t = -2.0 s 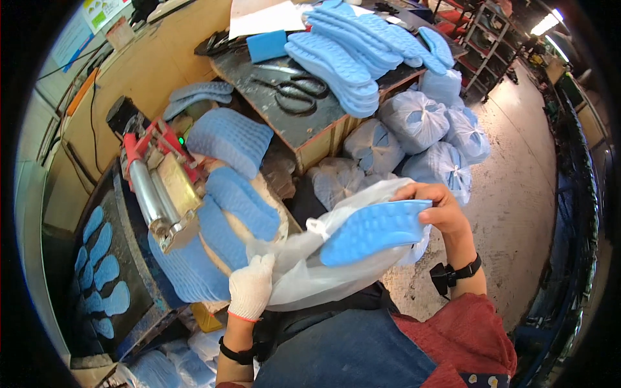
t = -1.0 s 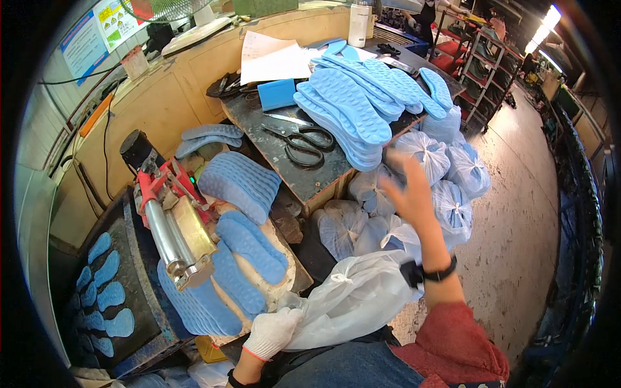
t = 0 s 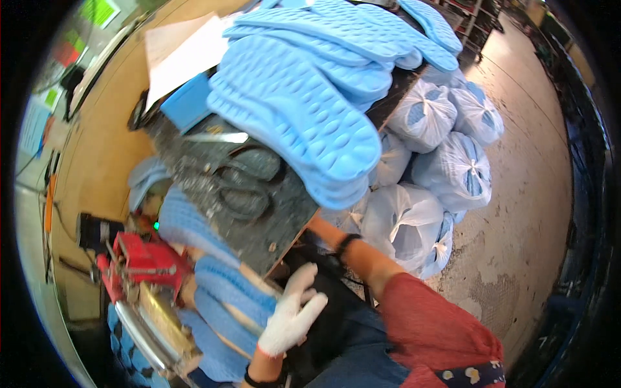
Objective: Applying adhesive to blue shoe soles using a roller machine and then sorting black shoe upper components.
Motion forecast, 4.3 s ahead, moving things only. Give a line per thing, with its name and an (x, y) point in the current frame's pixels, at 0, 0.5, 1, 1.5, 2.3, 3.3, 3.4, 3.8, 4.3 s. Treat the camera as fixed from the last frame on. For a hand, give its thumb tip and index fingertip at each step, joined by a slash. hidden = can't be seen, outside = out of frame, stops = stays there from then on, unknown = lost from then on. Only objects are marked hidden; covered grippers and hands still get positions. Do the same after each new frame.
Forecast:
tied bag of blue soles: (423, 114) (423, 114) (412, 104) (362, 144) (299, 242) (300, 251) (294, 252) (301, 250) (323, 237)
left hand: (300, 301)/(285, 277) (308, 331)/(306, 312) (306, 320)/(304, 304) (300, 343)/(298, 323) (286, 366)/(285, 345) (296, 227)/(289, 219) (287, 231)/(281, 222) (292, 233)/(285, 220) (308, 227)/(305, 214)
right hand: (270, 217)/(272, 204) (354, 133)/(350, 126) (389, 101)/(390, 97) (367, 83)/(363, 85) (290, 187)/(284, 195) (290, 232)/(294, 238) (287, 234)/(291, 243) (290, 227)/(292, 235) (317, 209)/(315, 194)

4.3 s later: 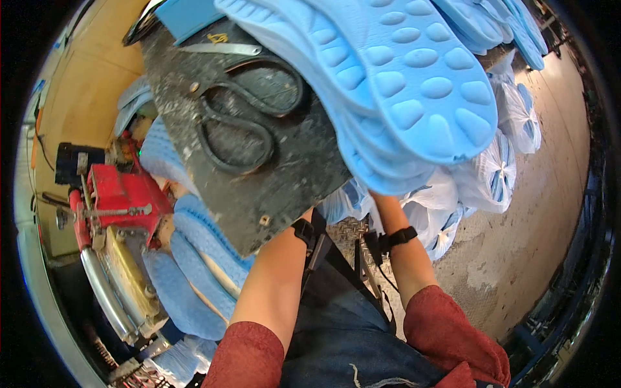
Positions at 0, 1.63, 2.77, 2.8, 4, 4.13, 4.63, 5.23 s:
tied bag of blue soles: (345, 201) (323, 202) (248, 248) stops
blue shoe sole: hidden hidden (227, 258) (234, 250) (168, 335) (173, 356) (128, 334) (125, 337)
blue shoe sole: hidden hidden hidden hidden (191, 254) (205, 271) (124, 238) (113, 305)
blue shoe sole: hidden hidden hidden hidden hidden hidden (201, 304) (225, 268)
left hand: (326, 180)/(327, 164) (299, 186)/(304, 177) outside/(204, 383) outside/(205, 381) (149, 343)/(156, 323) (143, 358)/(143, 340) (117, 349)/(121, 340) (111, 326)/(111, 294)
right hand: (345, 165)/(348, 147) (347, 153)/(350, 137) (211, 234)/(201, 209) (215, 229)/(205, 204) (204, 271)/(199, 254) (200, 266)/(195, 249) (147, 227)/(119, 232) (214, 242)/(208, 230)

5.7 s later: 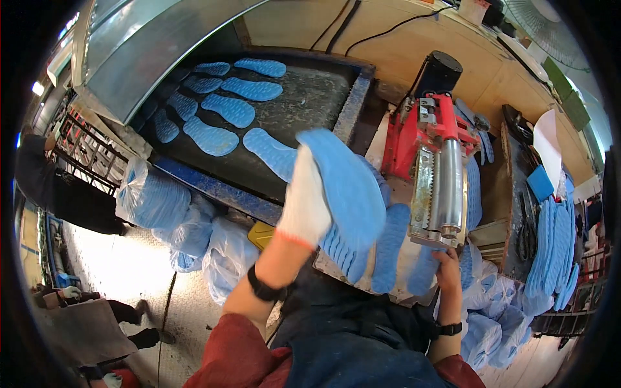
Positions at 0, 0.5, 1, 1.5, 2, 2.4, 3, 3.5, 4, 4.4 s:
blue shoe sole: (344, 189) (315, 136) (304, 129) (304, 129) (304, 129) (304, 129) (304, 129) (304, 129) (304, 129) hidden
blue shoe sole: (422, 270) (471, 199) (427, 177) (367, 201) (327, 99) (324, 100) (324, 100) (324, 100) (324, 100) hidden
blue shoe sole: (390, 247) (390, 247) (390, 247) (398, 265) (481, 194) (471, 192) (359, 226) (319, 86) (341, 66) hidden
large black scissors: (526, 233) (526, 233) (526, 233) (526, 233) (526, 233) (526, 233) (523, 226) (522, 296) (502, 367) outside
left hand: (326, 152)/(334, 145) (318, 107)/(319, 104) (403, 163)/(407, 146) (337, 157)/(366, 161) (327, 78)/(312, 76) (427, 137)/(426, 119) (333, 180)/(357, 184) (309, 76)/(309, 78) (311, 59)/(306, 60) (585, 96)/(525, 81)
right hand: (432, 256)/(434, 241) (482, 224)/(484, 205) (419, 247)/(424, 246) (416, 243)/(417, 235) (487, 216)/(488, 199) (483, 231)/(494, 215) (520, 251)/(532, 229) (518, 302)/(531, 277) (492, 364)/(510, 355) outside

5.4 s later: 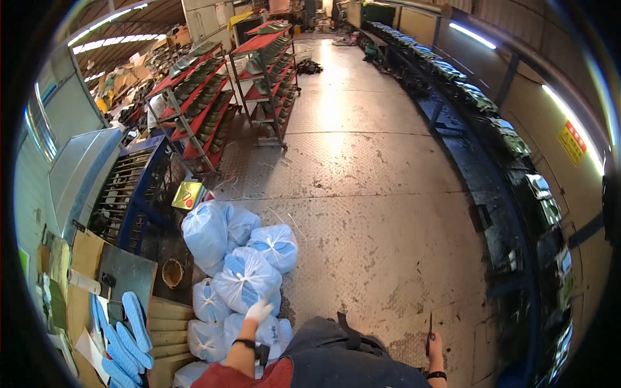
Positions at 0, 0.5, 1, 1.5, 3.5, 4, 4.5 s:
large black scissors: (429, 338) (446, 250) (402, 119) (396, 95) (280, 28) (269, 29) (281, 32)
red shelved rack cart: hidden hidden (284, 32) (284, 32) (254, 36) stops
left hand: (271, 305)/(269, 302) (298, 226)/(290, 229) (314, 159)/(308, 163) (329, 72)/(324, 75) (246, 41)/(242, 40) (212, 50)/(210, 52) (224, 46)/(225, 47)
right hand: (426, 336)/(428, 336) (441, 249)/(442, 251) (400, 119)/(401, 118) (395, 90)/(393, 92) (278, 28)/(277, 27) (267, 28)/(267, 29) (280, 31)/(279, 33)

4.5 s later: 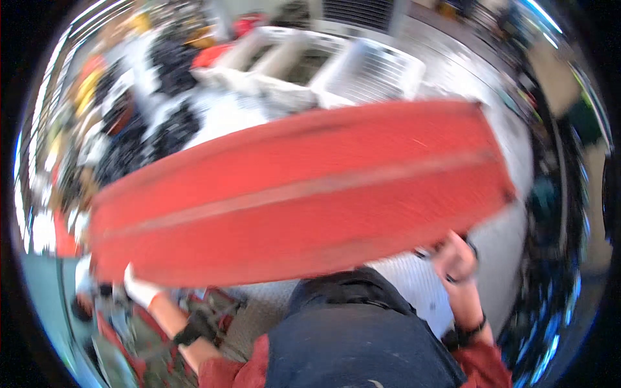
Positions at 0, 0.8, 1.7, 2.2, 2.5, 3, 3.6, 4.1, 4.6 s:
large black scissors: (448, 254) hidden (325, 188) (195, 167) (190, 180) (199, 116) (170, 205) (168, 199) (166, 203)
red shelved rack cart: (301, 194) (363, 172) (343, 136) hidden hidden hidden hidden hidden hidden
tied bundle of black uppers: hidden (194, 180) (194, 180) (194, 180) (189, 176) (207, 136) (196, 148) stops
tied bundle of black uppers: hidden (173, 195) (173, 195) (173, 195) (173, 195) (173, 195) (171, 210) stops
bundle of black sandal uppers: hidden (188, 214) (188, 214) (188, 214) (188, 214) (173, 223) stops
left hand: (132, 262)/(136, 250) (265, 185)/(257, 183) (180, 196)/(183, 197) (171, 224)/(169, 227) (188, 206)/(179, 203) (172, 222)/(173, 219) (170, 215)/(165, 214) (155, 214)/(155, 214) (158, 216)/(159, 217)
right hand: (451, 235)/(436, 226) (526, 292)/(520, 281) (314, 189)/(318, 188) (194, 177)/(195, 166) (193, 185)/(191, 178) (200, 122)/(200, 116) (173, 209)/(171, 205) (167, 203)/(168, 203) (164, 208)/(164, 206)

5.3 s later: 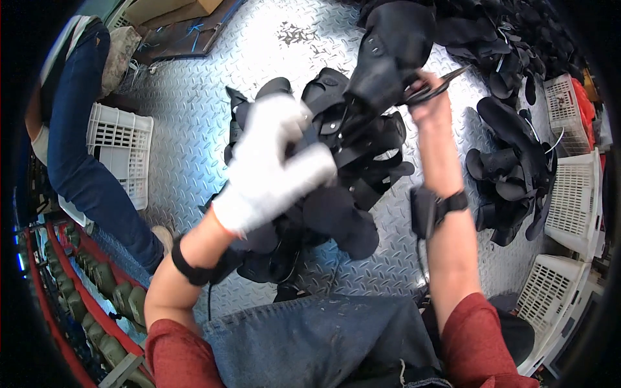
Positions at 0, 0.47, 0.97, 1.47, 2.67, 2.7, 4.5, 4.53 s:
large black scissors: (430, 90) (441, 158) (348, 233) (339, 240) (335, 186) (345, 188) hidden hidden
tied bundle of black uppers: (374, 92) (355, 121) stops
bundle of black sandal uppers: (286, 218) (294, 192) (286, 201) (283, 203) (285, 189) (288, 186) (261, 145) (261, 145)
left hand: (315, 157)/(309, 114) (311, 210)/(327, 198) (291, 208)/(297, 199) (289, 206)/(291, 198) (322, 194)/(326, 185) (325, 192)/(327, 184) (203, 171)/(207, 161) (200, 172)/(203, 164)
right hand: (416, 70)/(423, 76) (420, 147)/(402, 141) (339, 247)/(332, 238) (329, 260)/(323, 250) (324, 207)/(319, 190) (328, 206)/(321, 189) (372, 214)/(363, 200) (372, 214)/(363, 200)

